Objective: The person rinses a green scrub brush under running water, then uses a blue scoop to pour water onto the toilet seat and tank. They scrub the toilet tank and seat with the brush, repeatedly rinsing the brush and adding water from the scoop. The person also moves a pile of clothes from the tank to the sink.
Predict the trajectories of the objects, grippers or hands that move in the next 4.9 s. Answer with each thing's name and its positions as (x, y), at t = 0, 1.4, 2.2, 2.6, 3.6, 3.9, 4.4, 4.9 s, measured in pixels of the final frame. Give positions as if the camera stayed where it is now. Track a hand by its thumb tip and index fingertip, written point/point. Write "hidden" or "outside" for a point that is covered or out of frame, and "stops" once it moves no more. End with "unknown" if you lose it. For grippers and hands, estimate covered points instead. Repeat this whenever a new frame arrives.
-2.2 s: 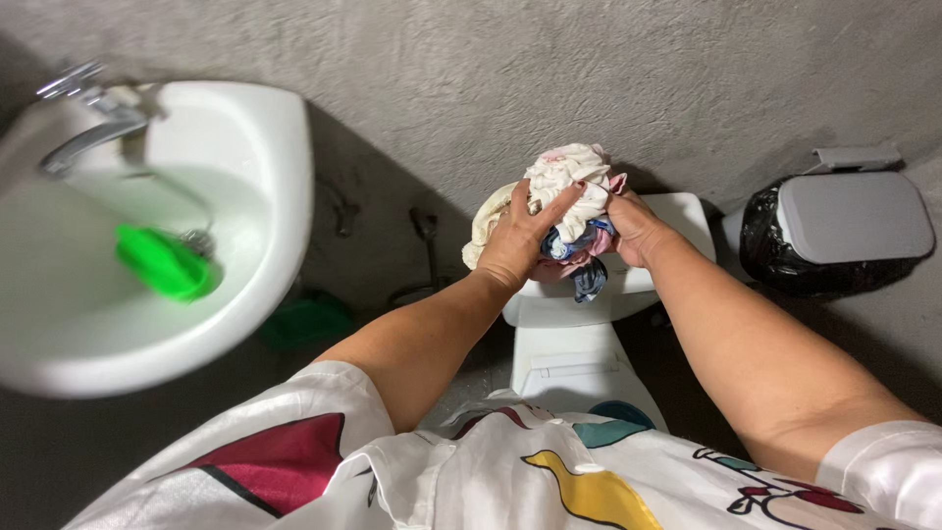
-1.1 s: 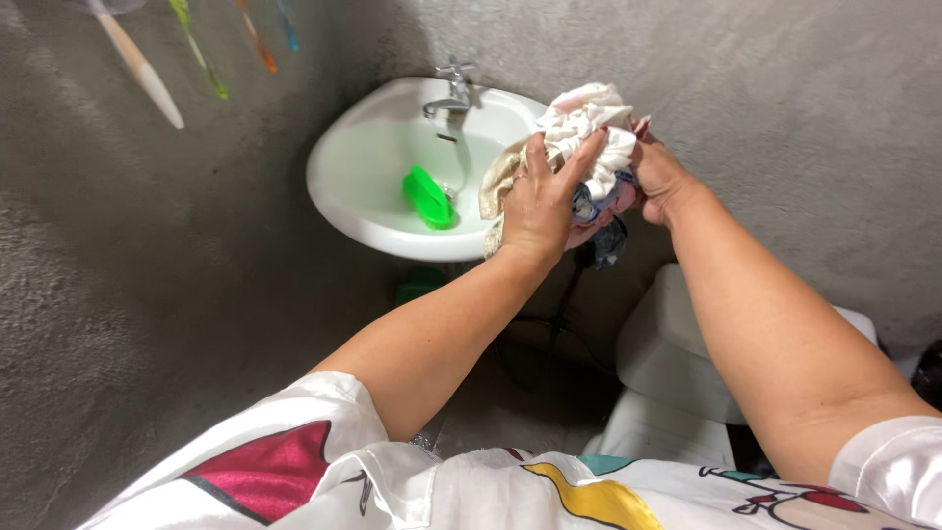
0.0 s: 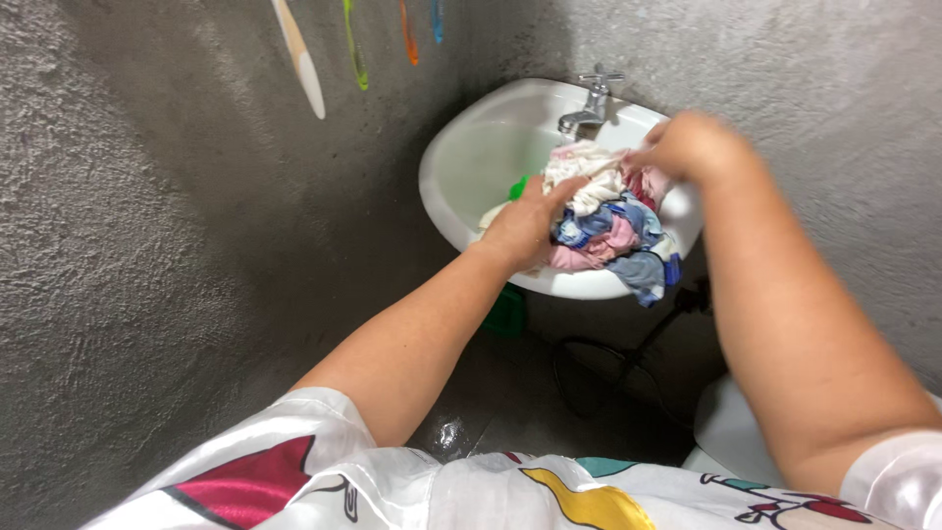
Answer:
green scrub brush: (520, 190) (520, 190) (507, 175) (596, 86) outside outside (938, 436) (899, 437)
left hand: (562, 252)/(585, 178) (556, 246)/(589, 181) (542, 250)/(563, 216) (559, 207)/(558, 131) outside/(919, 469) (938, 486)/(926, 447) (828, 430)/(861, 394) (787, 411)/(830, 400)
right hand: (627, 164)/(645, 149) (588, 89)/(609, 65) (512, 183)/(519, 156) (613, 64)/(616, 71) outside outside (908, 430)/outside (880, 443)/outside

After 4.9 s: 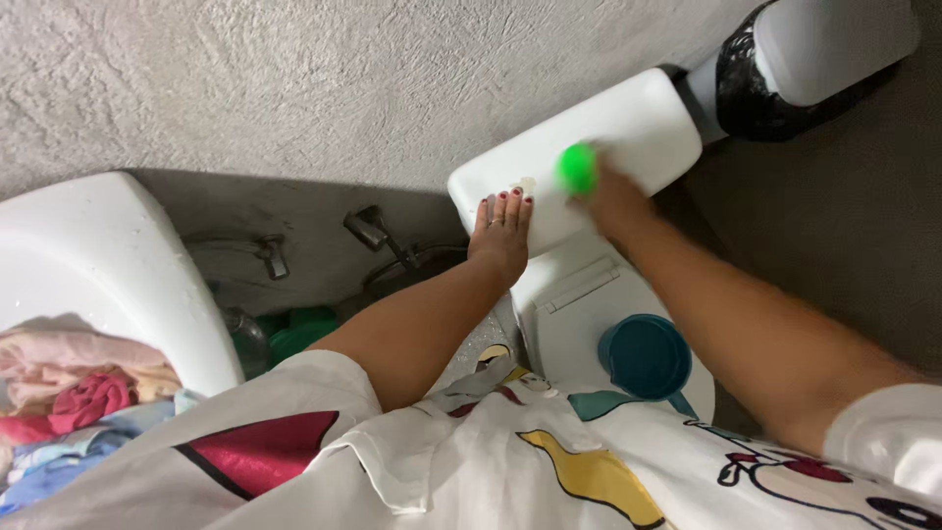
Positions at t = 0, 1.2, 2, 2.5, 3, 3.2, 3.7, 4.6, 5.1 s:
green scrub brush: (580, 175) (552, 165) (648, 130) (632, 157) (585, 202) (659, 179) (656, 131) (655, 122) (673, 138)
left hand: (512, 243)/(525, 197) (564, 233)/(533, 174) (557, 239)/(531, 178) stops
right hand: (574, 196)/(604, 143) (562, 180)/(574, 126) (623, 127)/(655, 98) (621, 171)/(654, 135) (591, 212)/(617, 195) (650, 181)/(679, 152) (649, 136)/(685, 100) (643, 123)/(672, 83) (656, 134)/(685, 83)

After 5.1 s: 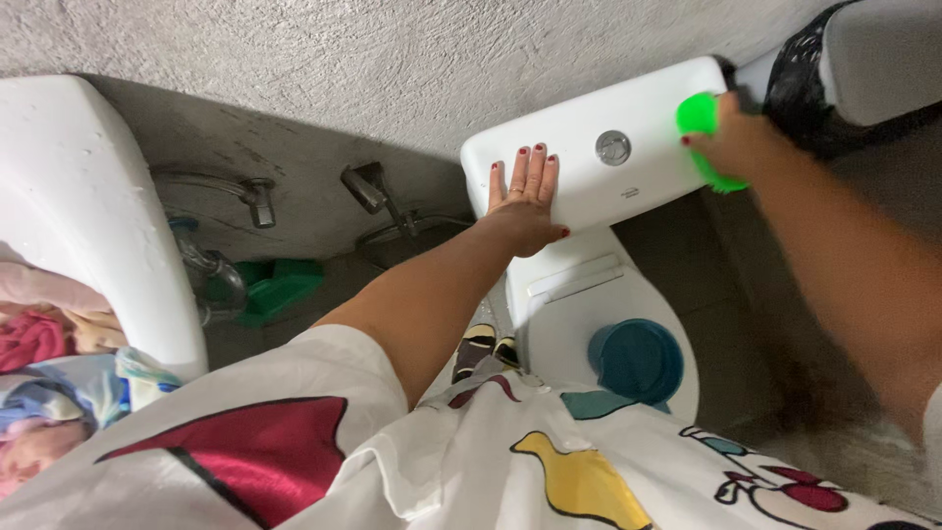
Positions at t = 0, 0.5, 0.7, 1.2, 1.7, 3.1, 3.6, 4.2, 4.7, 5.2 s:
green scrub brush: (708, 140) (717, 109) (718, 144) (694, 141) (574, 149) (527, 155) (559, 163) (573, 208) (614, 188) (623, 214)
left hand: (567, 230)/(547, 158) (566, 231)/(549, 160) (567, 231)/(549, 161) (557, 228)/(536, 161) (514, 253)/(514, 205) (493, 303)/(510, 240) (516, 235)/(511, 187) (518, 194)/(530, 138) (530, 200)/(525, 142) (532, 201)/(527, 141)
right hand: (692, 133)/(734, 81) (689, 105)/(740, 73) (693, 132)/(741, 94) (679, 137)/(718, 95) (555, 155)/(591, 117) (517, 179)/(527, 130) (538, 176)/(560, 120) (559, 234)/(596, 186) (597, 203)/(637, 175) (605, 213)/(662, 182)

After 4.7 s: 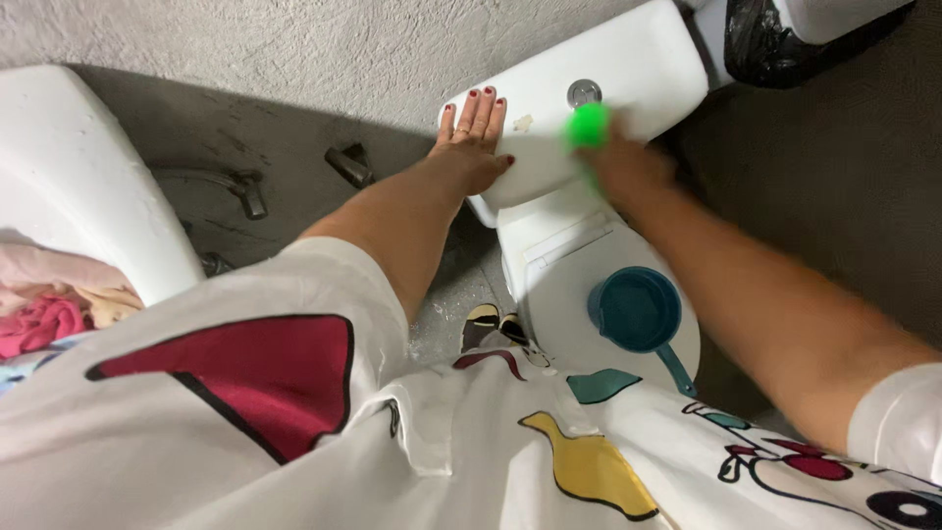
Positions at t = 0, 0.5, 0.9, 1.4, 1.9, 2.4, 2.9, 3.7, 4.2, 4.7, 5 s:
green scrub brush: (590, 138) (602, 161) (557, 176) (667, 127) (691, 111) (687, 73) (683, 68) (664, 58) (682, 64) (686, 56) (672, 65)
left hand: (511, 159)/(499, 104) (513, 159)/(500, 103) (512, 160)/(499, 105) (523, 189)/(495, 104) (557, 193)/(515, 104) stops
right hand: (575, 154)/(611, 124) (585, 161)/(635, 125) (565, 180)/(610, 142) (645, 123)/(696, 91) (669, 99)/(709, 87) (673, 79)/(712, 35) (661, 66)/(696, 32) (648, 54)/(690, 12) (642, 54)/(683, 22) (663, 56)/(701, 16) (639, 64)/(675, 22)

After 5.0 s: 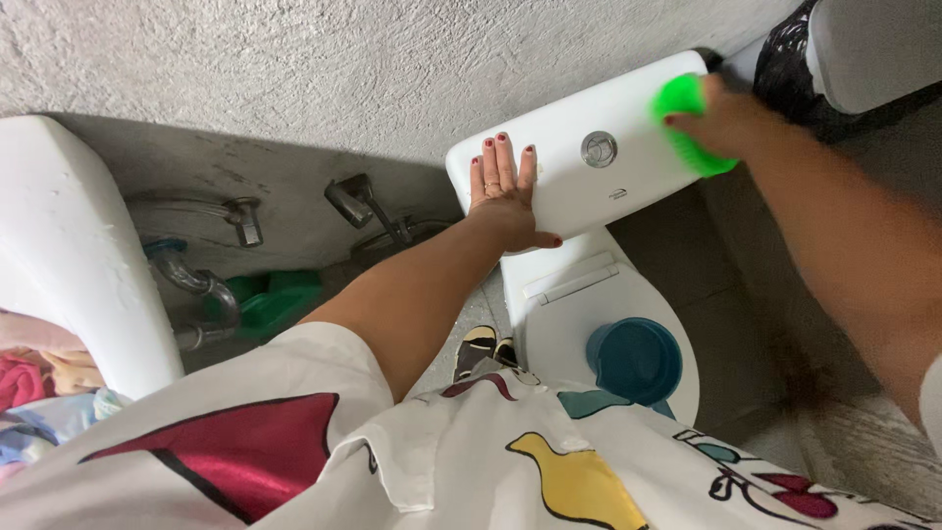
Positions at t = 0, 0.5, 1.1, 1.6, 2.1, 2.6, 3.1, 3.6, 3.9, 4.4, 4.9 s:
green scrub brush: (692, 125) (666, 106) (525, 165) (538, 186) (545, 168) (545, 170) (538, 190) (540, 185) (521, 174) (520, 183) (501, 191)
blue water scoop: (636, 361) (636, 361) (636, 361) (636, 361) (637, 358) (648, 330) (777, 253) (759, 180) (799, 170) (757, 189) (676, 195)
left hand: (562, 247)/(525, 152) (548, 238)/(497, 164) (519, 246)/(476, 196) (564, 206)/(511, 141) (567, 212)/(550, 137) (561, 214)/(555, 129) (544, 235)/(561, 157) (547, 227)/(560, 151) (532, 217)/(537, 138) (529, 226)/(538, 147) (518, 234)/(483, 170)
right hand: (658, 121)/(699, 81) (639, 98)/(683, 59) (515, 162)/(547, 113) (614, 197)/(603, 199) (650, 383)/(660, 396) (668, 365)/(668, 378) (773, 295)/(756, 314) (752, 207)/(750, 233) (780, 184)/(775, 203) (749, 217)/(747, 237) (674, 232)/(679, 243)

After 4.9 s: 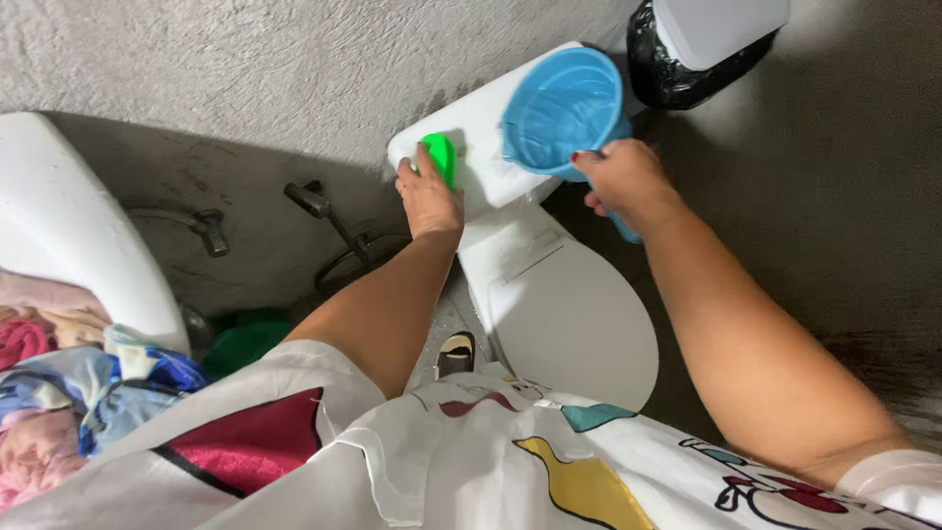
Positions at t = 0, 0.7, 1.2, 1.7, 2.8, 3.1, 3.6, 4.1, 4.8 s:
green scrub brush: (439, 162) (516, 157) (479, 133) (475, 131) (495, 113) (498, 103) (536, 103) (494, 122) (586, 66)
blue water scoop: (564, 113) (630, 133) (619, 185) (598, 286) (580, 282) stops
left hand: (460, 198)/(420, 145) (485, 164)/(484, 144) (480, 168)/(461, 116) (476, 151)/(458, 124) (465, 203)/(425, 157) (474, 207)/(425, 156) (478, 205)/(428, 156) (478, 205)/(425, 155) (476, 203)/(420, 156)
right hand: (577, 157)/(586, 170) (638, 174)/(628, 200) (626, 238)/(612, 253) (599, 324)/(590, 327) (480, 142)/(484, 73) (488, 136)/(484, 68) (524, 116)/(539, 46) (504, 153)/(502, 83) (563, 85)/(578, 29)

